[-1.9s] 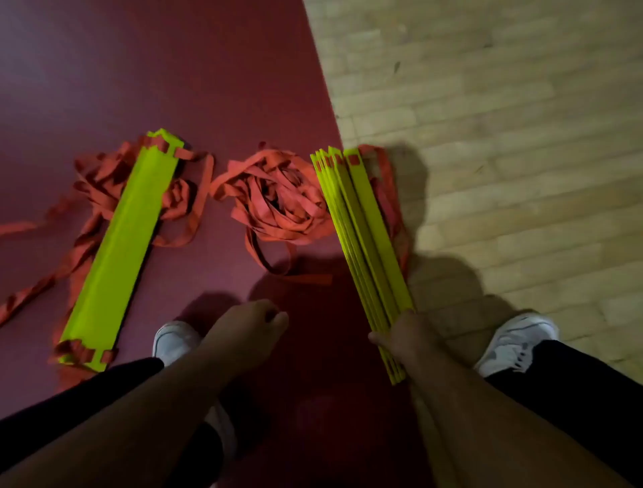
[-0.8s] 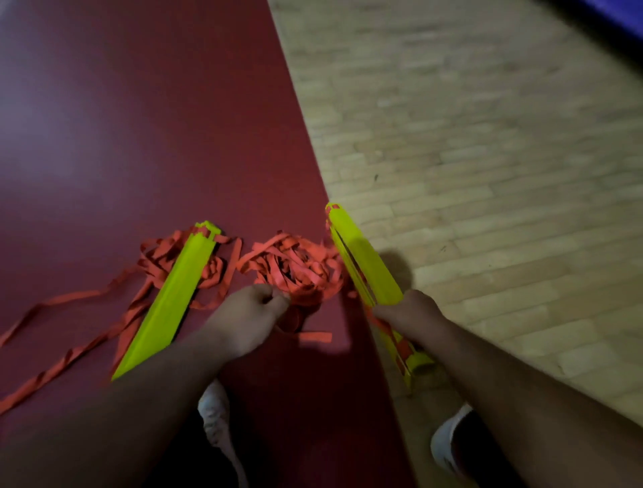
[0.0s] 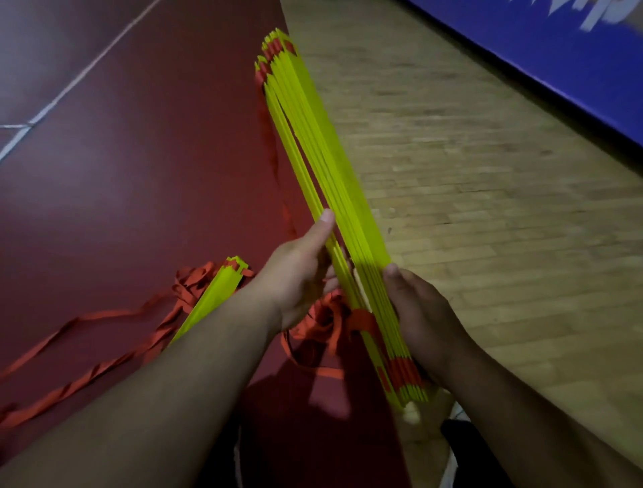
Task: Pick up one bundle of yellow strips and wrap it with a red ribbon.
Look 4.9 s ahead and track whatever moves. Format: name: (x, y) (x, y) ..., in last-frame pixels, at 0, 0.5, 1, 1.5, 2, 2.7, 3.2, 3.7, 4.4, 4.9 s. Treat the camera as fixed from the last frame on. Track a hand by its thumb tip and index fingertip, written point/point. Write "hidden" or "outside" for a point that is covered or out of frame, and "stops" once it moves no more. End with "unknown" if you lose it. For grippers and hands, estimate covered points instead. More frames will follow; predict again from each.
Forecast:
bundle of yellow strips: (344, 216) (314, 224) (381, 213) (449, 217) (500, 214) (363, 289) (347, 311) (369, 289) (421, 243) (401, 246)
long red ribbon: (316, 327) (316, 327) (316, 327) (339, 306) (343, 310) (307, 317) (307, 317) (312, 316) (348, 321) (366, 325)
left hand: (336, 211)/(360, 237) (327, 212)/(339, 217) (360, 279)/(371, 304) (374, 350)/(357, 364) (342, 330)/(323, 343) (298, 241)/(262, 214) (298, 297)/(295, 270) (251, 245)/(246, 205) (332, 279)/(333, 290) (402, 401)/(419, 396)
right hand: (389, 259)/(363, 270) (369, 306)/(373, 292) (376, 275)/(377, 279) (419, 259)/(423, 263) (444, 266)/(443, 257) (395, 348)/(401, 338) (411, 377)/(406, 353) (402, 338)/(413, 322) (396, 282)/(404, 272) (390, 287)/(398, 280)

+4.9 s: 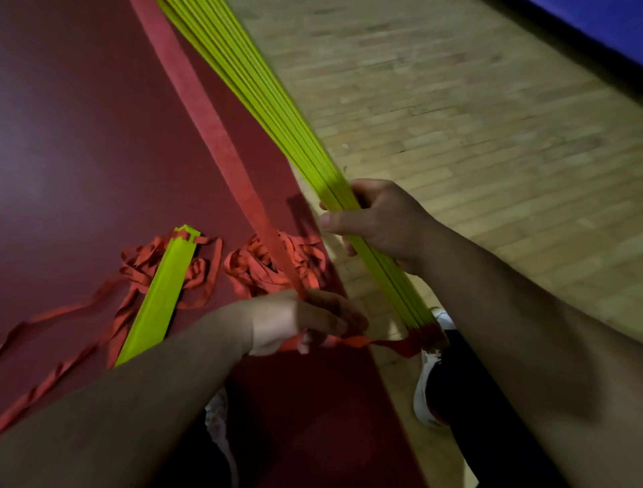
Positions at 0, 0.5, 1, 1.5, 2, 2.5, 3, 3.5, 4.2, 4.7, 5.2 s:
bundle of yellow strips: (320, 173) (324, 173) (353, 157) (369, 172) (374, 173) (379, 179) (381, 167) (380, 173) (385, 198) (376, 199) (369, 198)
long red ribbon: (279, 267) (293, 265) (300, 260) (286, 261) (263, 261) (269, 265) (275, 263) (268, 257) (257, 251) (262, 254) (265, 254)
left hand: (344, 334)/(365, 325) (386, 348)/(370, 351) (372, 322)/(358, 339) (285, 232)/(289, 282) (260, 238)/(281, 270) (264, 302)/(249, 290) (281, 289)/(257, 291) (273, 257)/(281, 277) (262, 225)/(254, 273) (270, 231)/(265, 265) (277, 235)/(264, 265)
right hand: (317, 222)/(324, 212) (316, 216)/(328, 212) (336, 195)/(347, 193) (354, 204)/(359, 201) (354, 200)/(362, 199) (359, 200)/(375, 205) (361, 192)/(367, 196) (357, 196)/(364, 202) (356, 189)/(352, 192) (344, 184)/(339, 191) (347, 213)/(353, 196)

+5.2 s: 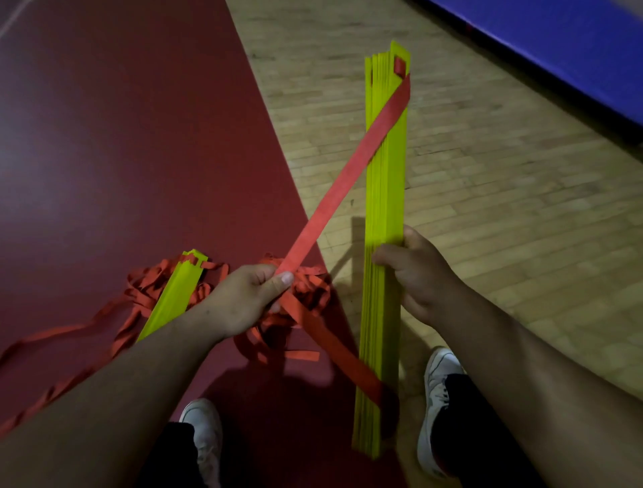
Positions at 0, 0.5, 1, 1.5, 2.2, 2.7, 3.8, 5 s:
bundle of yellow strips: (385, 241) (386, 238) (360, 266) (387, 274) (381, 264) (392, 266) (396, 256) (411, 256)
long red ribbon: (293, 300) (301, 298) (300, 297) (331, 300) (332, 296) (360, 320) (358, 327) (359, 322)
left hand: (294, 272)/(279, 302) (296, 284)/(290, 304) (302, 281)/(287, 290) (320, 308)/(320, 308) (322, 297)/(324, 296) (351, 321)/(367, 317) (335, 334)/(333, 328) (321, 335)/(335, 336)
right hand: (363, 254)/(369, 239) (361, 274)/(367, 260) (373, 239)/(360, 233) (365, 225)/(361, 235) (392, 209)/(369, 223) (443, 195)/(382, 219) (383, 230)/(393, 215) (396, 231)/(406, 216)

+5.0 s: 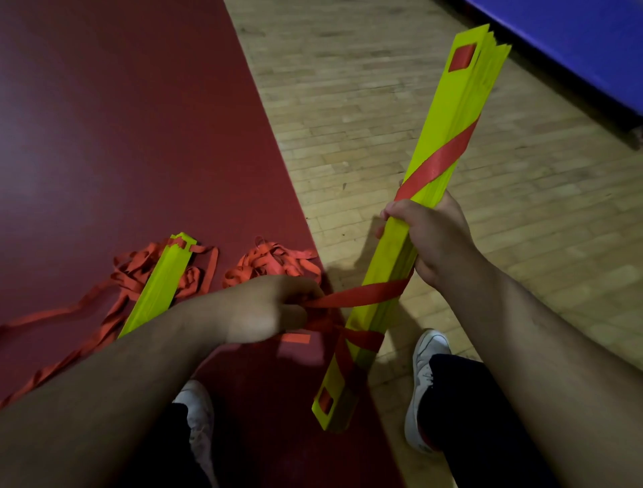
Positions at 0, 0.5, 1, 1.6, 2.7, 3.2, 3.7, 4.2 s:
bundle of yellow strips: (400, 236) (387, 258) (357, 205) (292, 154) (320, 259) (333, 236) (336, 232) (343, 228)
long red ribbon: (347, 302) (346, 301) (309, 202) (257, 156) (259, 224) (269, 192) stops
left hand: (308, 315)/(322, 316) (321, 308)/(317, 315) (291, 232)/(320, 225) (229, 150)/(216, 184) (252, 244)/(240, 252) (240, 206)/(252, 224) (227, 239)/(240, 238) (237, 230)/(244, 228)
right hand: (386, 211)/(395, 196) (392, 175)/(380, 189) (445, 138)/(433, 156) (369, 128)/(326, 189) (318, 292)/(328, 268) (330, 276)/(336, 262) (335, 272)/(339, 256) (349, 266)/(358, 260)

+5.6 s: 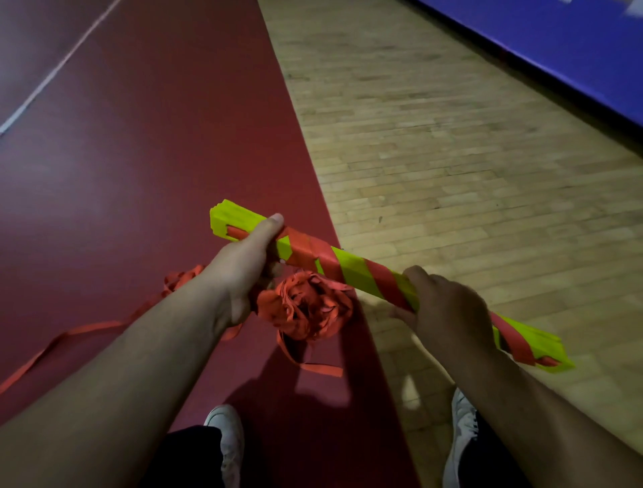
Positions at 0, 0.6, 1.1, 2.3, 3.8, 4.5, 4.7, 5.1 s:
bundle of yellow strips: (380, 282) (377, 289) (378, 278) (368, 291) (376, 293) (359, 307) (357, 304) (365, 289)
long red ribbon: (311, 254) (312, 242) (318, 224) (307, 243) (305, 253) (298, 252) (299, 251) (306, 247)
left hand: (283, 212)/(282, 252) (301, 226)/(299, 255) (288, 240)/(294, 234) (290, 217)/(279, 256) (288, 242)/(289, 271) (273, 208)/(273, 223) (274, 195)/(273, 240) (273, 209)/(293, 264)
right hand: (387, 309)/(407, 278) (388, 335)/(391, 319) (383, 329)/(387, 313) (374, 323)/(384, 308) (381, 322)/(394, 297) (374, 362)/(362, 340) (375, 354)/(367, 338) (379, 330)/(389, 309)

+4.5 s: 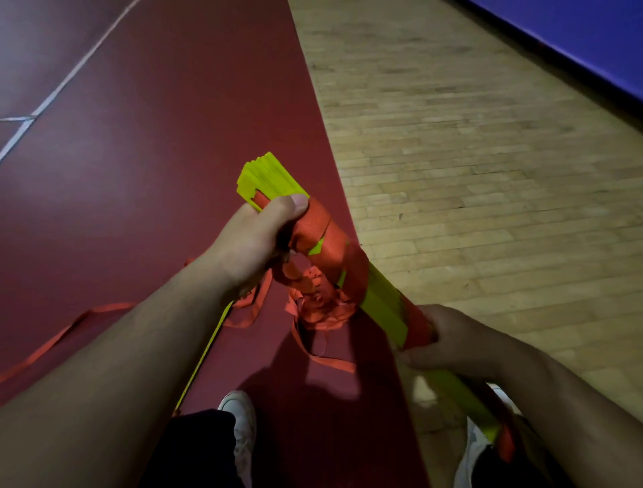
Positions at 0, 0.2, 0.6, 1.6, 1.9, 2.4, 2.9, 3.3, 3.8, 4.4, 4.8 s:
bundle of yellow strips: (387, 305) (384, 301) (392, 286) (389, 295) (384, 289) (386, 297) (387, 293) (378, 292) (378, 302) (363, 293) (366, 281)
long red ribbon: (327, 244) (327, 243) (334, 240) (328, 233) (320, 225) (321, 223) (318, 210) (307, 211) (303, 205) (283, 216) (287, 200)
left hand: (305, 198)/(301, 214) (305, 185)/(301, 231) (303, 200)/(319, 256) (319, 217)/(315, 255) (347, 238)/(337, 243) (331, 215)/(331, 241) (331, 211)/(330, 269) (334, 217)/(313, 255) (325, 204)/(317, 248) (343, 245)/(330, 276) (340, 241)/(323, 266)
right hand: (398, 361)/(386, 338) (398, 353)/(391, 336) (403, 329)/(415, 309) (386, 333)/(403, 315) (382, 326)/(400, 298) (394, 347)/(390, 322) (389, 341)/(399, 329) (379, 345)/(387, 316) (390, 367)/(385, 361) (376, 343)/(378, 306) (379, 337)/(386, 314)

